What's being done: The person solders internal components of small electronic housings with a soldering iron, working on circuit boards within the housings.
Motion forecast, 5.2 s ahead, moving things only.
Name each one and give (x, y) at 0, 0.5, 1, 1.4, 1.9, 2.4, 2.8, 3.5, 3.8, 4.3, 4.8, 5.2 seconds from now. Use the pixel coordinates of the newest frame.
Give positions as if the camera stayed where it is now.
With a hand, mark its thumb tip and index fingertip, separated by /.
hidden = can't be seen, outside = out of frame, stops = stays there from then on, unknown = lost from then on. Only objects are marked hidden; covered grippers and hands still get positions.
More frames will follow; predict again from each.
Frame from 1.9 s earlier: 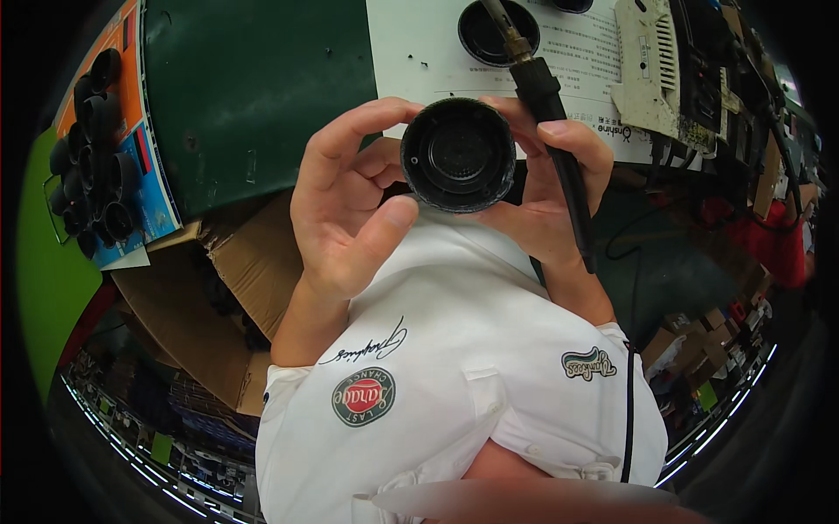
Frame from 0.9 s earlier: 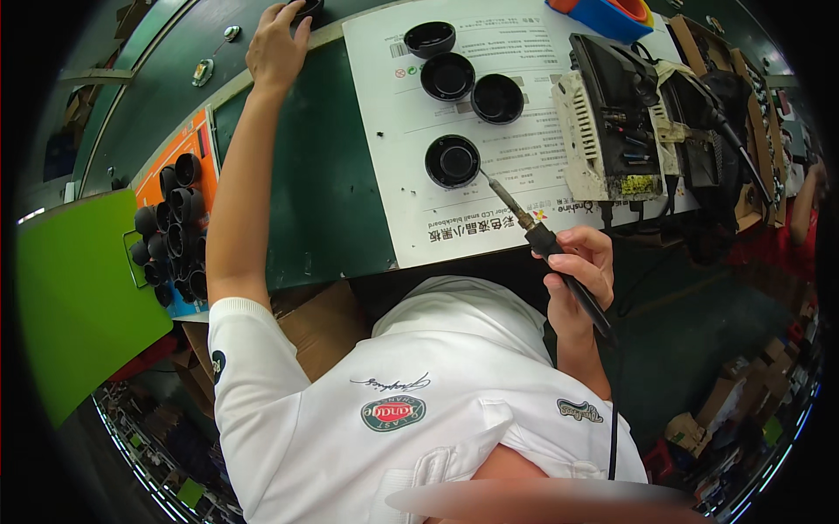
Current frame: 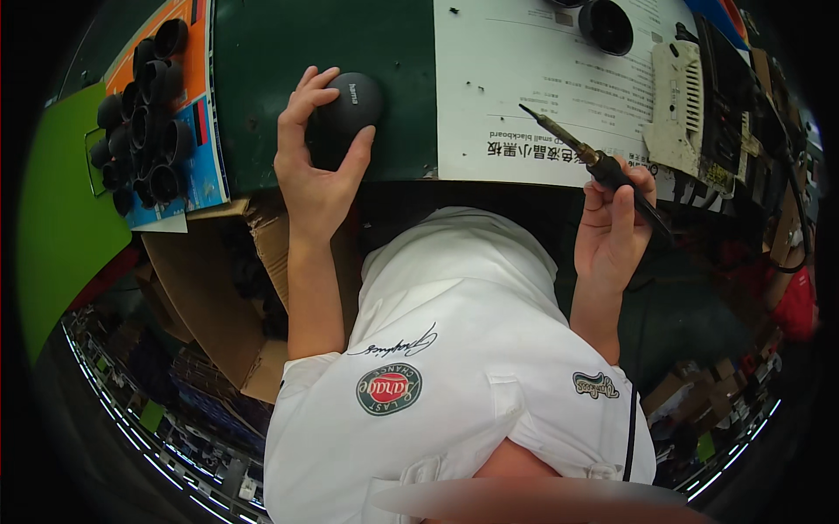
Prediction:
soldering iron with black handle: (607, 170) (579, 147) (601, 163) (581, 183) (547, 175) (540, 168) (537, 167) (537, 182) (563, 186) (584, 185) (555, 168) (545, 162)
round black plastic housing: (349, 105) (371, 132) (385, 139) (418, 147) (426, 152) (426, 154) (427, 155) (417, 153) (419, 149) (435, 145) stops
left hand: (368, 127)/(333, 89) (388, 152)/(371, 107) (354, 148)/(353, 90) (362, 138)/(407, 100) (378, 137)/(418, 104) (377, 138)/(421, 108) (382, 136)/(420, 108) (360, 136)/(412, 103) (366, 145)/(409, 95) (395, 160)/(405, 99) (396, 161)/(413, 104) (393, 161)/(411, 106)
right hand: (623, 193)/(633, 170) (615, 163)/(604, 140) (622, 186)/(634, 159) (580, 212)/(626, 181) (534, 208)/(587, 180) (529, 197)/(580, 174) (528, 193)/(576, 173) (528, 198)/(571, 181) (547, 214)/(600, 194) (577, 215)/(628, 197) (546, 189)/(598, 183) (544, 180)/(586, 174)

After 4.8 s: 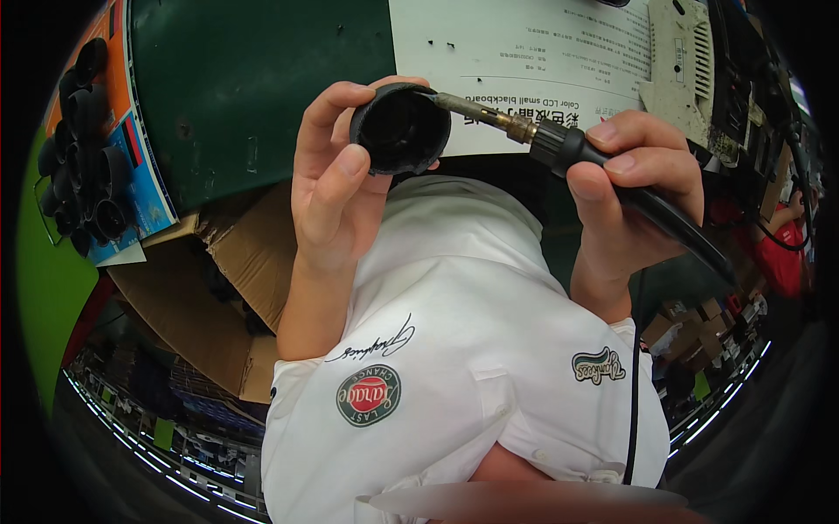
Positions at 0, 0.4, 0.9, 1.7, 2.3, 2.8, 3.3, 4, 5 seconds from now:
soldering iron with black handle: (561, 148) (546, 140) (552, 151) (556, 166) (722, 221) (623, 190) (575, 162) (551, 137) (549, 142)
round black plastic housing: (400, 130) (400, 131) (398, 135) (385, 131) (326, 120) (376, 110) (396, 120) (398, 123) (398, 127)
left hand: (351, 150)/(365, 73) (347, 150)/(363, 76) (344, 155)/(361, 77) (324, 169)/(335, 65) (280, 156)/(302, 63) (353, 168)/(336, 60) (370, 156)/(354, 70) (373, 159)/(360, 73) (367, 164)/(357, 76)
right hand: (551, 176)/(614, 168) (545, 163)/(599, 155) (541, 174)/(601, 166) (539, 185)/(601, 178) (708, 229)/(728, 252) (627, 230)/(658, 206) (563, 195)/(628, 180) (538, 159)/(599, 148) (547, 149)/(605, 147)

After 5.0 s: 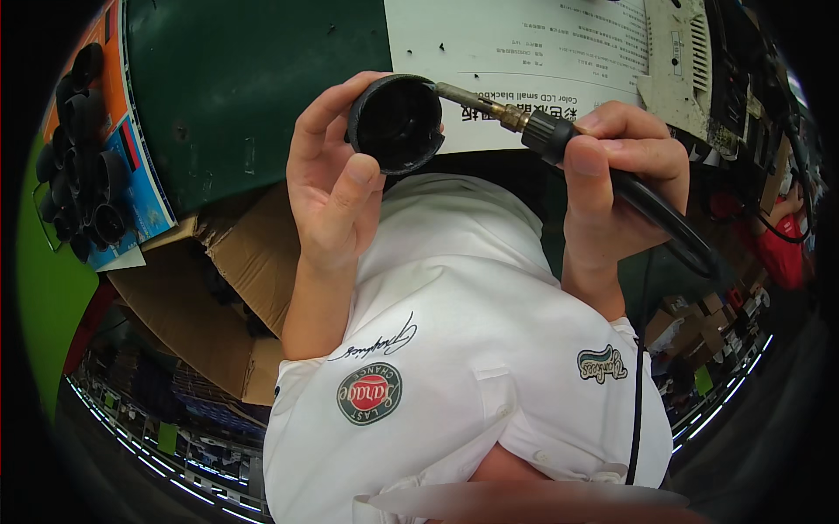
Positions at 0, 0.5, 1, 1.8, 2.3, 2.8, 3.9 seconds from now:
soldering iron with black handle: (549, 136) (549, 139) (543, 144) (609, 137) (634, 98) (600, 87) (657, 95)
round black plastic housing: (396, 124) (393, 125) (389, 125) (372, 124) (411, 132) (430, 122) (502, 87)
right hand: (548, 143)/(606, 141) (549, 148)/(605, 148) (540, 153)/(599, 151) (631, 179)/(653, 145) (670, 225)/(634, 138) (521, 188)/(583, 133) (630, 153)/(657, 130)

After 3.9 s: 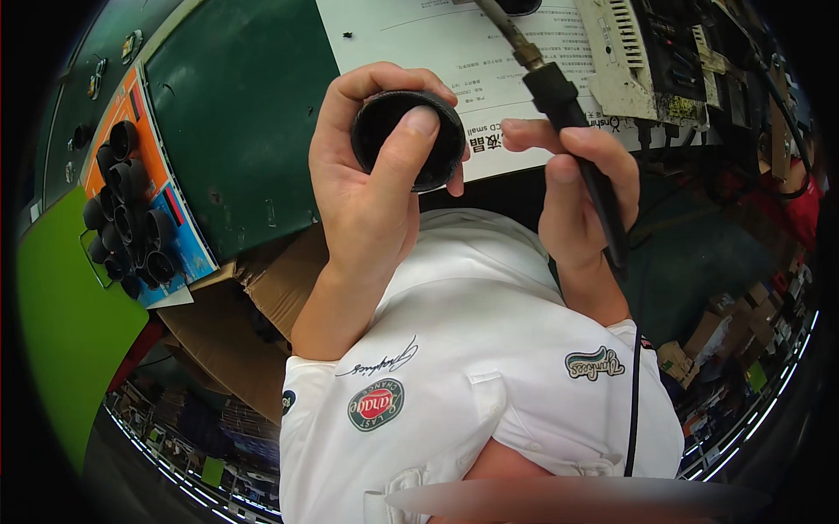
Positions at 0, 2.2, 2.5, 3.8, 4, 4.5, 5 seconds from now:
soldering iron with black handle: (554, 94) (550, 153) (550, 153) (616, 152) (640, 168) (705, 178) (720, 201)
round black plastic housing: (408, 140) (397, 159) (397, 161) outside outside outside hidden
round black plastic housing: hidden hidden hidden outside outside outside (323, 96)
left hand: (431, 113)/(418, 81) (353, 160)/(398, 101) (353, 161)/(401, 100) outside outside outside (330, 123)/(280, 75)
right hand: (548, 157)/(559, 127) (579, 170)/(581, 135) (580, 172)/(581, 133) (624, 174)/(645, 159) (639, 189)/(667, 180) (693, 192)/(717, 212) (737, 218)/(734, 210)

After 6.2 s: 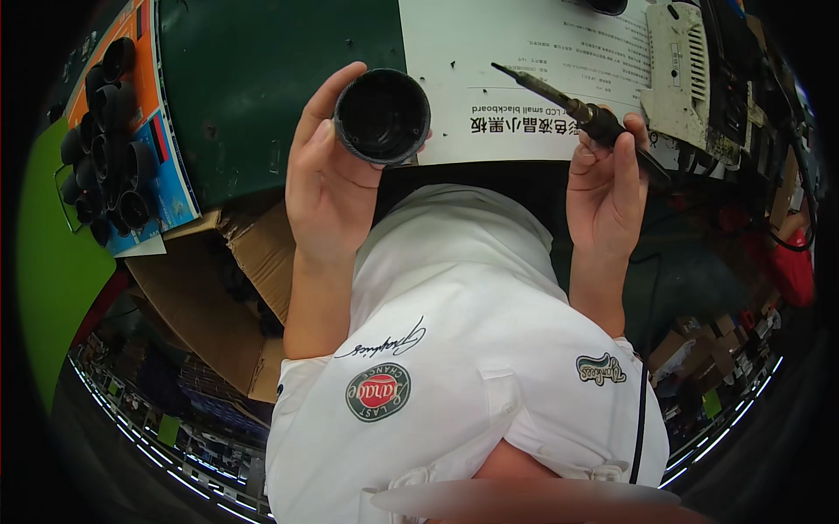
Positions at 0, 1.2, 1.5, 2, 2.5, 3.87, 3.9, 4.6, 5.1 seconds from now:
soldering iron with black handle: (600, 126) (536, 143) (530, 143) (529, 148) (538, 160) (526, 159) (525, 159) (529, 164) (647, 189)
round black plastic housing: (383, 117) (402, 140) (399, 141) (398, 143) (394, 146) (398, 147) (397, 147) (388, 147) (373, 146)
left hand: (314, 119)/(349, 62) (352, 137)/(383, 84) (351, 139)/(386, 87) (352, 142)/(389, 91) (340, 142)/(385, 90) (341, 141)/(386, 86) (342, 141)/(386, 86) (329, 144)/(381, 86) (331, 161)/(367, 78)
right hand: (628, 139)/(628, 120) (529, 172)/(584, 153) (524, 169)/(576, 154) (527, 167)/(575, 154) (536, 183)/(587, 171) (523, 189)/(579, 176) (522, 187)/(577, 175) (528, 196)/(585, 184) (628, 216)/(679, 209)

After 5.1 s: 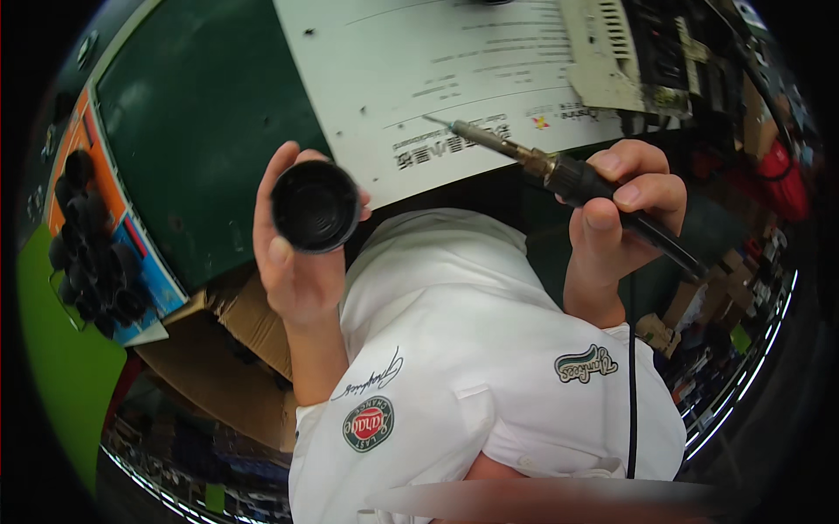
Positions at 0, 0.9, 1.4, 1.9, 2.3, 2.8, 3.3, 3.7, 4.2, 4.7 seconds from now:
soldering iron with black handle: (574, 179) (708, 186) (541, 195) (488, 184) (480, 177) (482, 182) (487, 189) (477, 187) (483, 195) (473, 191)
round black plastic housing: (315, 206) (323, 181) (350, 187) (354, 187) (357, 187) (356, 189) (351, 189) stops
left hand: (268, 242)/(288, 148) (318, 227)/(288, 123) (301, 214)/(305, 138) (316, 213)/(326, 140) (318, 207)/(328, 137) (314, 213)/(327, 140) (304, 216)/(314, 138) (312, 216)/(324, 139) (304, 218)/(314, 138) (304, 219)/(315, 139)
right hand: (559, 215)/(617, 189) (730, 193)/(719, 184) (556, 225)/(587, 177) (482, 221)/(543, 185) (478, 206)/(535, 179) (484, 198)/(534, 181) (487, 218)/(549, 191) (480, 208)/(537, 190) (476, 217)/(534, 194) (477, 219)/(533, 196)

